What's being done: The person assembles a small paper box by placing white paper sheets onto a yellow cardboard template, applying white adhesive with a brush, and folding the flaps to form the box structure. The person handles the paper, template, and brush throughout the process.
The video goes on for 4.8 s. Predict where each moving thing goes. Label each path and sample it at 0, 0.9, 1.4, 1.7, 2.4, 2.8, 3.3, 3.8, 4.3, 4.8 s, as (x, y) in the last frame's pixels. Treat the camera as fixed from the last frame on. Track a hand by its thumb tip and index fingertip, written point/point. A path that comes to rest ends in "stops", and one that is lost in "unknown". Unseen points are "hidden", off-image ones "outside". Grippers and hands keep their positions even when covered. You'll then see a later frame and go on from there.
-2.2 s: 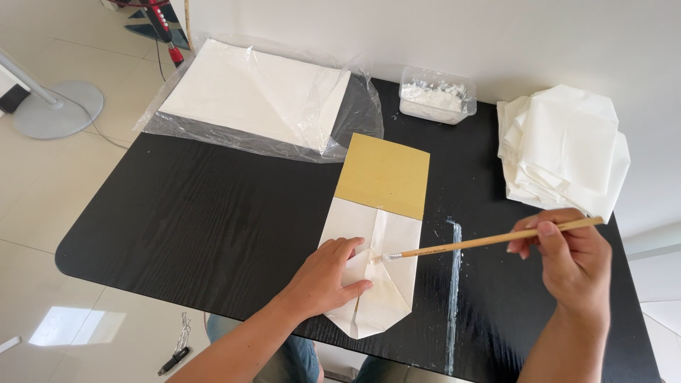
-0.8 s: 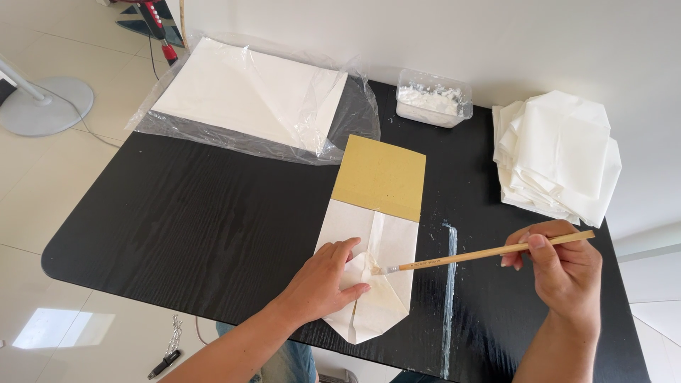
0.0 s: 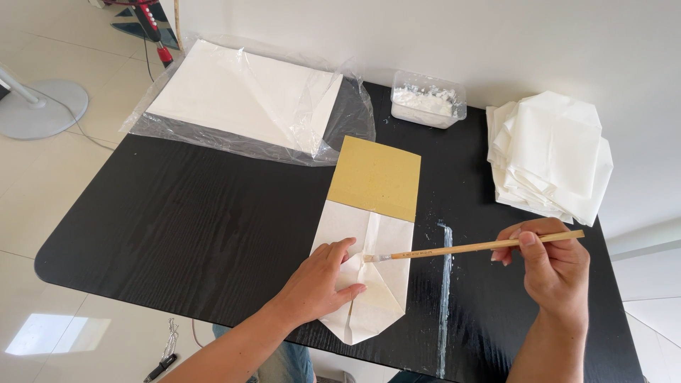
wooden-handled glue brush: (475, 247) (475, 249) (471, 251) (446, 257) (442, 260) (470, 258) (470, 262) (514, 222) (504, 113) (478, 115)
left hand: (365, 291)/(355, 243) (364, 291)/(354, 241) (364, 292)/(351, 236) (364, 293)/(351, 236) (365, 294)/(348, 231) (366, 294)/(346, 226) (365, 293)/(348, 228) (364, 290)/(357, 251) (357, 309)/(364, 293) (353, 326)/(374, 285)
right hand: (525, 234)/(513, 241) (530, 240)/(519, 240) (521, 243)/(509, 240) (496, 245)/(486, 249) (487, 250)/(476, 254) (523, 248)/(513, 250) (521, 250)/(510, 251) (589, 224)/(576, 233) (551, 119)/(538, 122) (509, 120)/(500, 122)

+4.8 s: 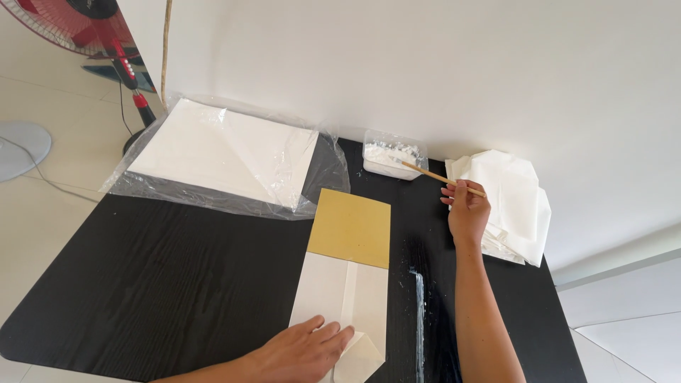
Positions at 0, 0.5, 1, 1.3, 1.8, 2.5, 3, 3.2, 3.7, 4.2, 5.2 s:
wooden-handled glue brush: (437, 177) (460, 183) outside outside outside outside outside outside outside outside outside
folded white paper bag: (343, 313) (341, 318) (342, 325) stops
left hand: (337, 382)/(354, 337) outside/(338, 341) outside/(338, 331) outside/(336, 333) outside/(337, 337) outside/(338, 337) outside/(341, 345) outside/(341, 353) outside/(341, 353) outside/(343, 347) outside/(342, 344)
right hand: (463, 182)/(456, 183) (512, 200)/(499, 202) (537, 382)/outside outside outside outside outside outside outside outside outside

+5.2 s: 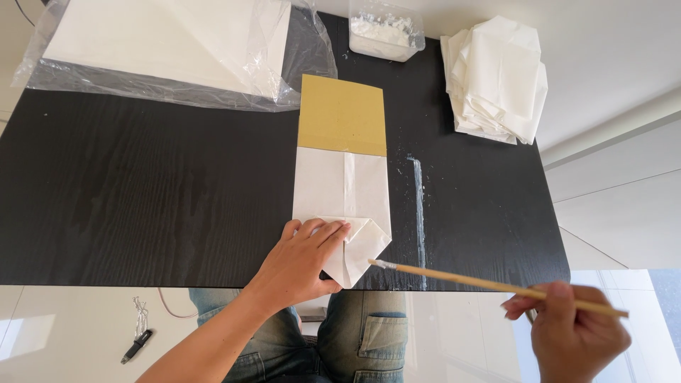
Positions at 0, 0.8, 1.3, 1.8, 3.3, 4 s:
wooden-handled glue brush: (495, 286) (479, 322) (488, 317) (465, 321) (473, 279) (554, 177)
folded white paper bag: (343, 213) (342, 212) (343, 210) (341, 210) (343, 210) (346, 199)
left hand: (339, 283)/(347, 227) (341, 281)/(348, 225) (340, 283)/(343, 211) (337, 283)/(335, 205) (339, 285)/(329, 201) (352, 256)/(335, 189)
right hand: (561, 275)/(533, 296) (519, 322)/(491, 323) (545, 335)/(533, 327) (497, 329)/(486, 315) (523, 279)/(517, 282) (639, 179)/(609, 198)

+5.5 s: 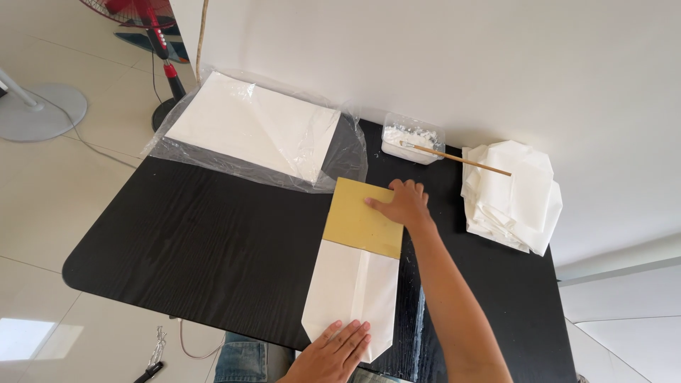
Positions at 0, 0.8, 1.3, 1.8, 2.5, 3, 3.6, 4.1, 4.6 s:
folded white paper bag: (352, 298) (346, 344) (320, 355) (317, 352) (314, 334) (298, 315) (183, 333) (401, 275) (614, 199)
yellow cardboard template: (365, 220) (357, 281) (347, 296) (351, 295) (345, 267) (348, 237) (357, 242) (387, 202) (362, 242)
left hand: (360, 363)/(369, 336) outside/(357, 382) (327, 347)/(351, 365) (309, 360)/(308, 375) (305, 353)/(291, 377) (262, 354)/(264, 356) (140, 365)/(141, 361) (387, 237)/(375, 247) (360, 268)/(356, 237)
right hand: (366, 200)/(389, 190) (350, 262)/(368, 229) (346, 270)/(373, 241) (378, 218)/(390, 247) (363, 188)/(372, 212) (368, 167)/(383, 192) (374, 174)/(383, 186) (431, 290)/(461, 222) (648, 215)/(675, 207)

